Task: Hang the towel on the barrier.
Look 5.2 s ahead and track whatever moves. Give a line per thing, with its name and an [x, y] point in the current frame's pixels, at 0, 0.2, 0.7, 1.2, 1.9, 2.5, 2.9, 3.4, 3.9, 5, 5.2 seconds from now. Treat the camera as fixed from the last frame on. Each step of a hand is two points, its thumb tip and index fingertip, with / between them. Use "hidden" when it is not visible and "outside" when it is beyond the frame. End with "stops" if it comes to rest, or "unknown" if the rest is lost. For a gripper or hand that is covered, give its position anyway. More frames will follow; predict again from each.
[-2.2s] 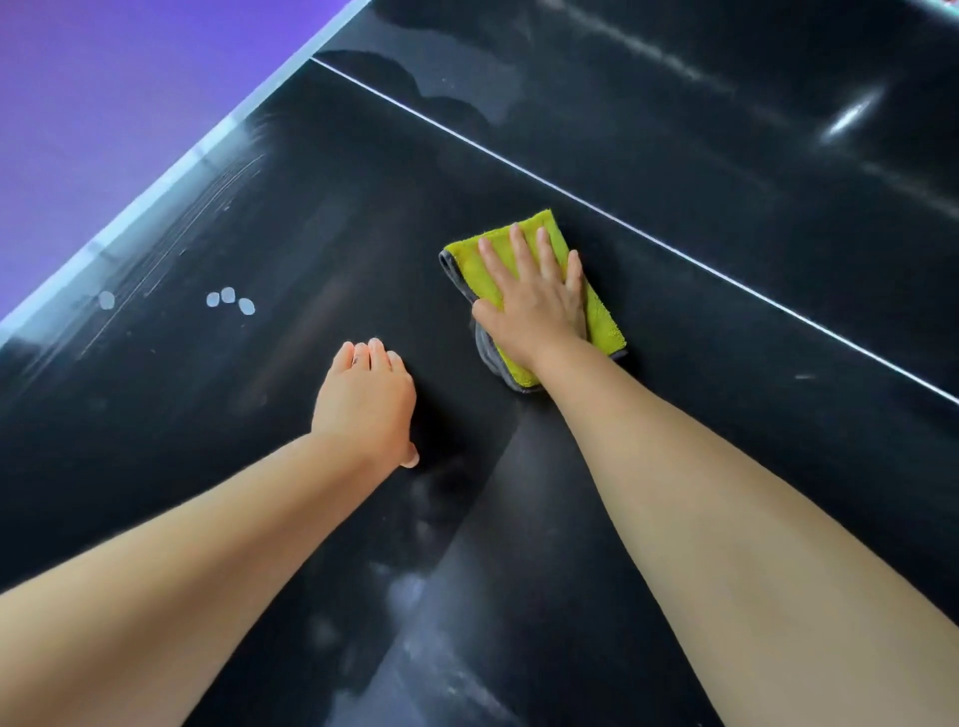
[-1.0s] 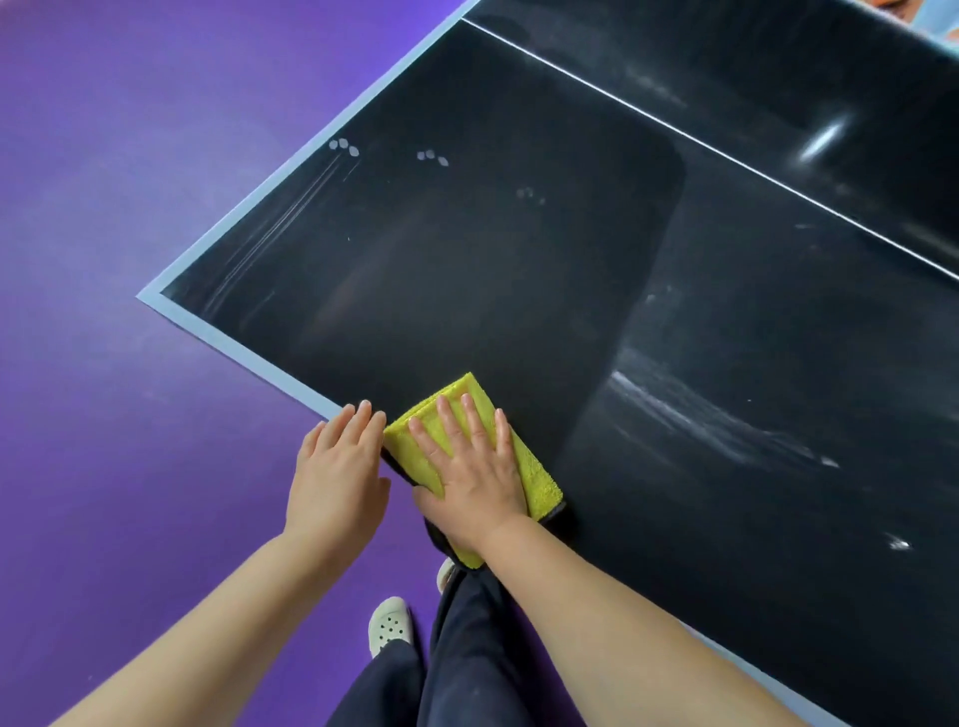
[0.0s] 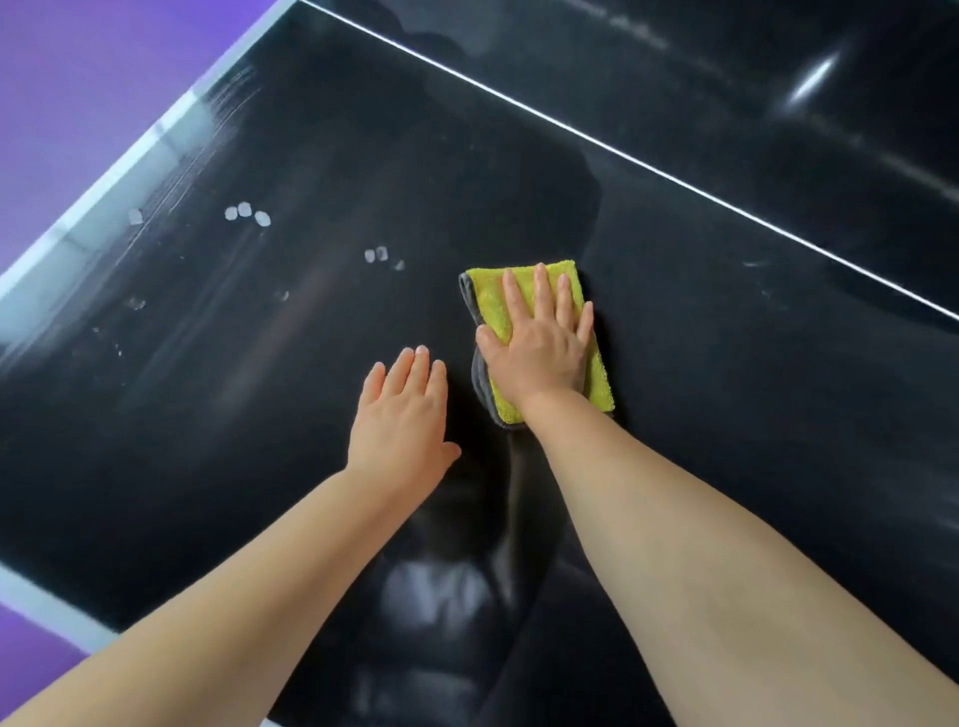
yellow and gray folded towel: [536, 343] [560, 267] [603, 170] [598, 225] [503, 557] outside [584, 529] [653, 285] [669, 203] [647, 496] [611, 608]
left hand: [463, 432]/[441, 341] [502, 381]/[479, 290] [505, 364]/[490, 276] [507, 371]/[486, 279] [383, 590]/[387, 511] outside/[358, 680] [483, 626]/[476, 534] [609, 411]/[586, 332] [598, 402]/[570, 346] [577, 497]/[579, 428] [536, 585]/[552, 508]
right hand: [484, 323]/[513, 268] [511, 247]/[539, 199] [564, 157]/[579, 114] [559, 216]/[584, 175] [442, 541]/[487, 470] outside/[472, 666] [541, 506]/[601, 456] [618, 268]/[666, 231] [643, 190]/[674, 151] [608, 472]/[654, 416] [564, 586]/[608, 520]

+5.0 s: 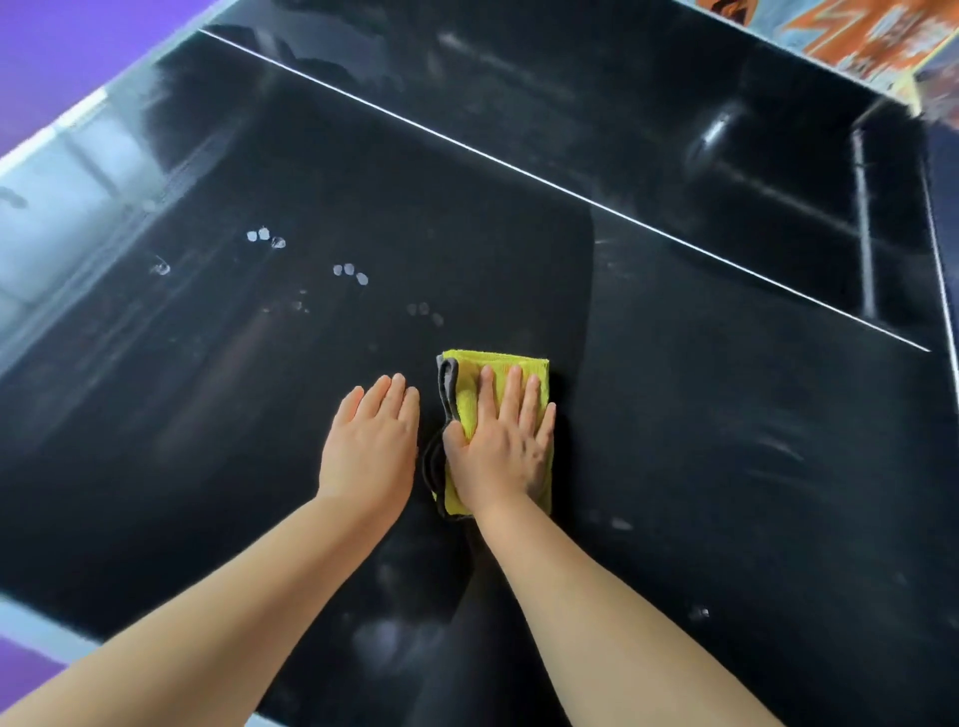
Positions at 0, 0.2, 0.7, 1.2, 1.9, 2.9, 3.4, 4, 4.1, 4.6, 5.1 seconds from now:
yellow and gray folded towel: [493, 435] [454, 533] outside [508, 543] [585, 259] [615, 324] [570, 527] outside outside [640, 513] [675, 320]
left hand: [416, 430]/[415, 367] [365, 502]/[378, 429] [297, 669]/[327, 580] [403, 540]/[417, 463] [529, 397]/[510, 316] [531, 404]/[504, 327] [506, 513]/[504, 445] [466, 720]/[470, 626] [483, 717]/[488, 625] [582, 548]/[571, 471] [638, 447]/[616, 367]
right hand: [457, 415]/[495, 362] [403, 511]/[456, 457] [350, 726]/[406, 648] [473, 523]/[519, 460] [551, 244]/[591, 216] [590, 311]/[619, 270] [531, 504]/[575, 446] outside/[538, 691] outside/[548, 686] [608, 486]/[656, 440] [653, 304]/[688, 275]

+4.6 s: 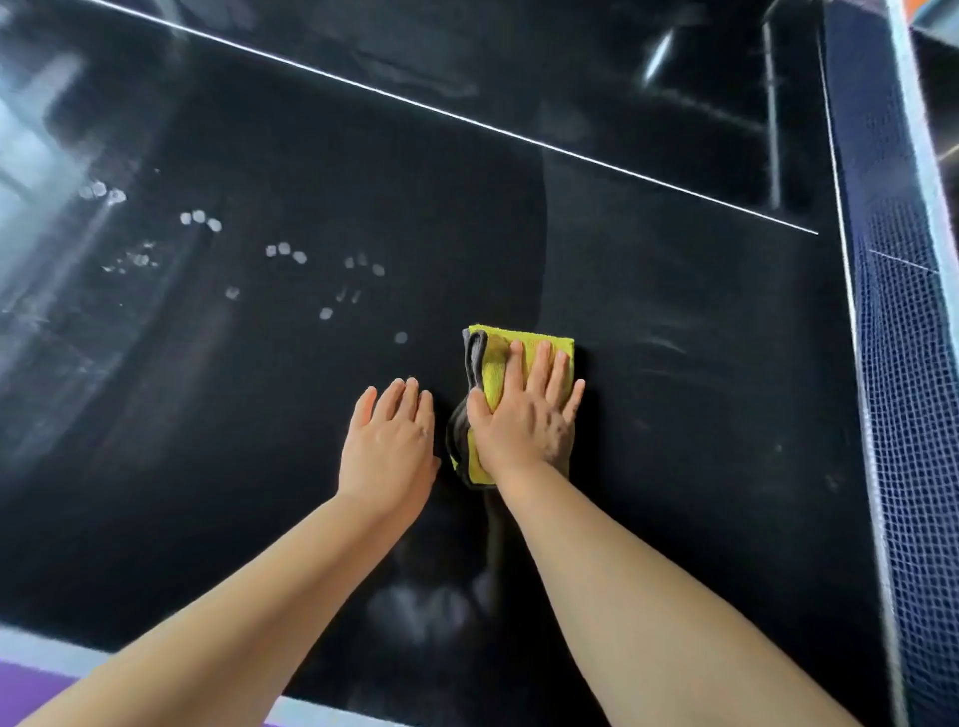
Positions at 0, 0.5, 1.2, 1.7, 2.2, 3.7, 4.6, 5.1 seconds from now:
yellow and gray folded towel: [514, 406] [553, 224] [592, 185] [583, 328] [537, 526] [649, 309] [687, 235] [690, 381]
left hand: [447, 440]/[430, 371] [513, 347]/[485, 273] [497, 340]/[479, 274] [515, 347]/[502, 284] [465, 498]/[468, 424] [625, 380]/[607, 299] [613, 372]/[598, 288] [630, 406]/[639, 354]
right hand: [480, 385]/[524, 335] [527, 209]/[561, 176] [573, 175]/[591, 140] [555, 315]/[578, 262] [497, 497]/[526, 459] [623, 292]/[654, 249] [672, 223]/[691, 186] [663, 366]/[689, 317]

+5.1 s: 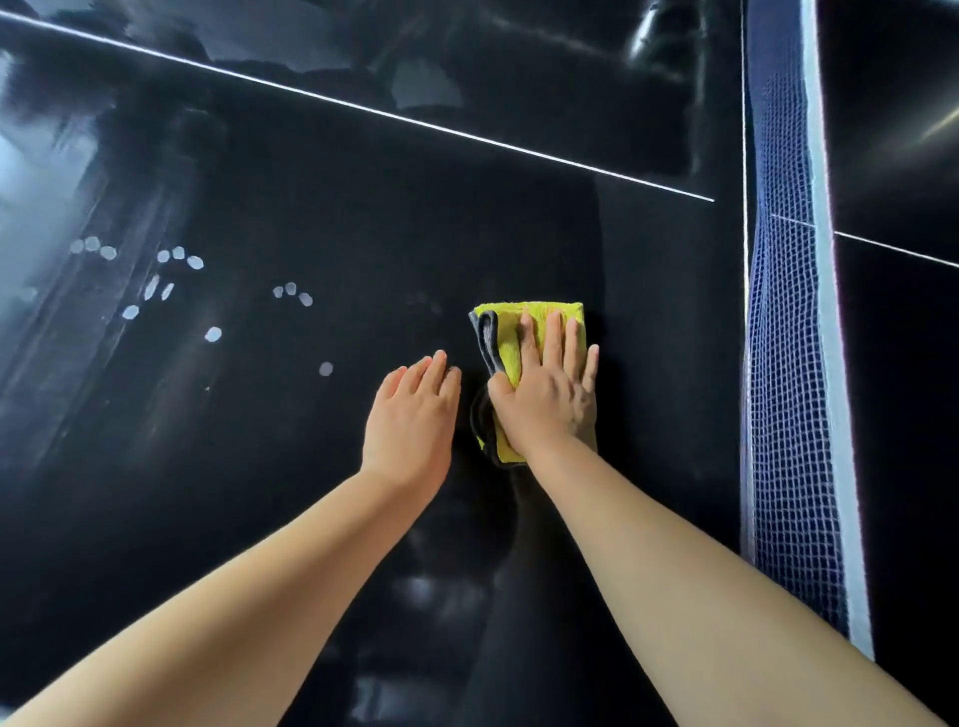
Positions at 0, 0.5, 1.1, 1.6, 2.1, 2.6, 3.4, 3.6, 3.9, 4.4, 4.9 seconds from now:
yellow and gray folded towel: [533, 382] [470, 638] outside [560, 537] [584, 317] [608, 208] [647, 400] [640, 489] [621, 661] outside [673, 512]
left hand: [444, 415]/[457, 355] [361, 628]/[409, 556] outside/[478, 693] [511, 482]/[513, 406] [537, 341]/[512, 287] [521, 368]/[502, 285] [552, 398]/[567, 336] [559, 473]/[577, 407] [508, 592]/[531, 512] [543, 694]/[578, 605] [593, 488]/[603, 396]
right hand: [502, 367]/[533, 310] [421, 613]/[478, 539] outside/[482, 670] [516, 513]/[565, 450] [558, 298]/[595, 255] [597, 192]/[605, 166] [620, 381]/[643, 338] [604, 467]/[642, 417] [579, 633]/[618, 567] outside [638, 482]/[671, 427]

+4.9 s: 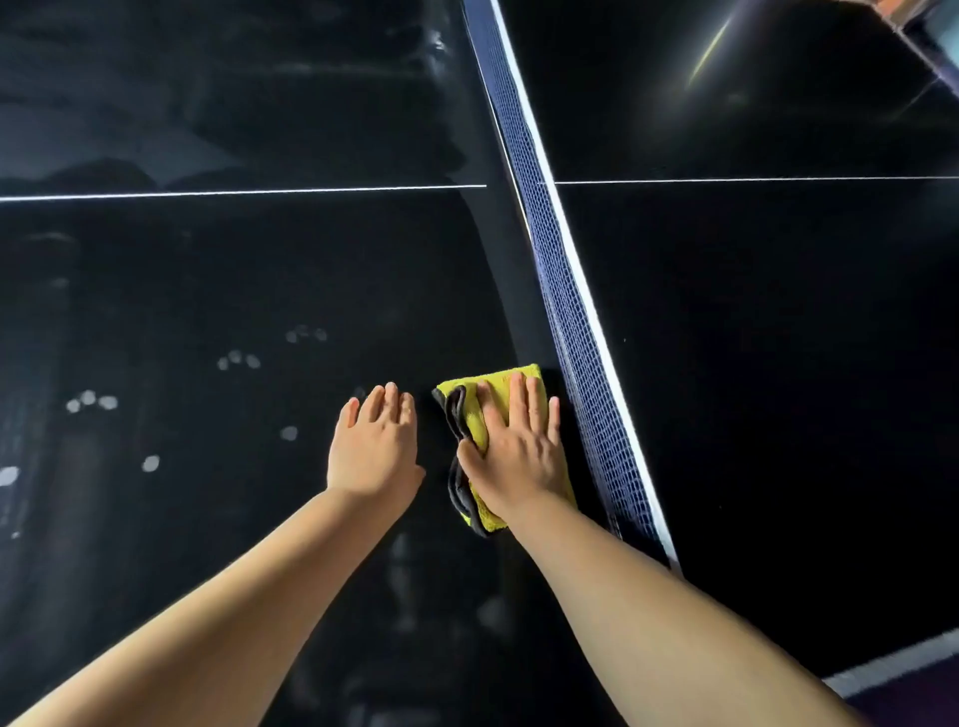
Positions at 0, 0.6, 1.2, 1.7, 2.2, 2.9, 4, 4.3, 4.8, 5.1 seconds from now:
yellow and gray folded towel: [503, 447] [469, 250] [487, 239] [541, 407] [584, 675] outside outside outside [410, 716] [540, 643]
left hand: [427, 455]/[408, 375] [423, 351]/[400, 283] [428, 350]/[397, 280] [435, 417]/[435, 356] [376, 625]/[407, 542] outside outside outside outside/[210, 639] [324, 689]/[319, 589]
right hand: [463, 434]/[484, 379] [438, 239]/[451, 207] [467, 226]/[482, 192] [517, 393]/[537, 339] [546, 636]/[594, 569] [540, 724]/[595, 652] outside outside [380, 696]/[404, 612] [511, 622]/[534, 546]

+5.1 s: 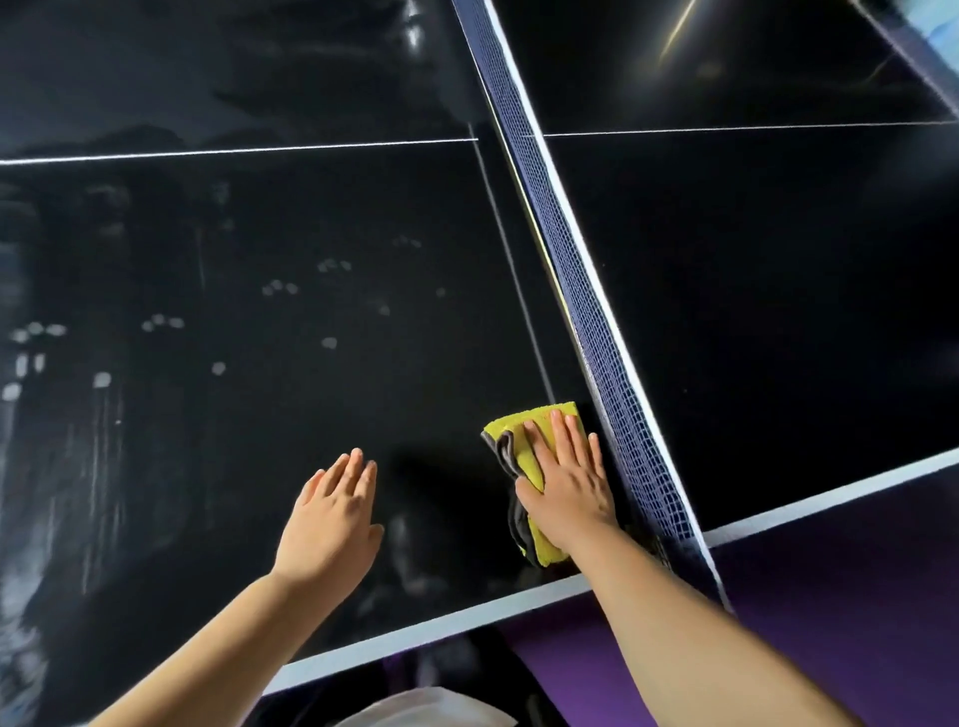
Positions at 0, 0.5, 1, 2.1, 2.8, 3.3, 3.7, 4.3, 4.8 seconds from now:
yellow and gray folded towel: [544, 483] [497, 479] [188, 547] [366, 434] [526, 359] [230, 410] [40, 449] [295, 348] [493, 306]
left hand: [385, 510]/[375, 443] [292, 575]/[276, 502] [0, 695]/[10, 610] [232, 490]/[233, 447] [305, 456]/[304, 418] [95, 529]/[92, 486] outside [165, 438]/[160, 402] [357, 377]/[355, 346]
right hand: [521, 471]/[536, 414] [453, 466]/[487, 409] [134, 553]/[155, 474] [336, 437]/[340, 376] [491, 351]/[515, 307] [181, 410]/[201, 347] outside [259, 346]/[261, 295] [466, 295]/[479, 255]

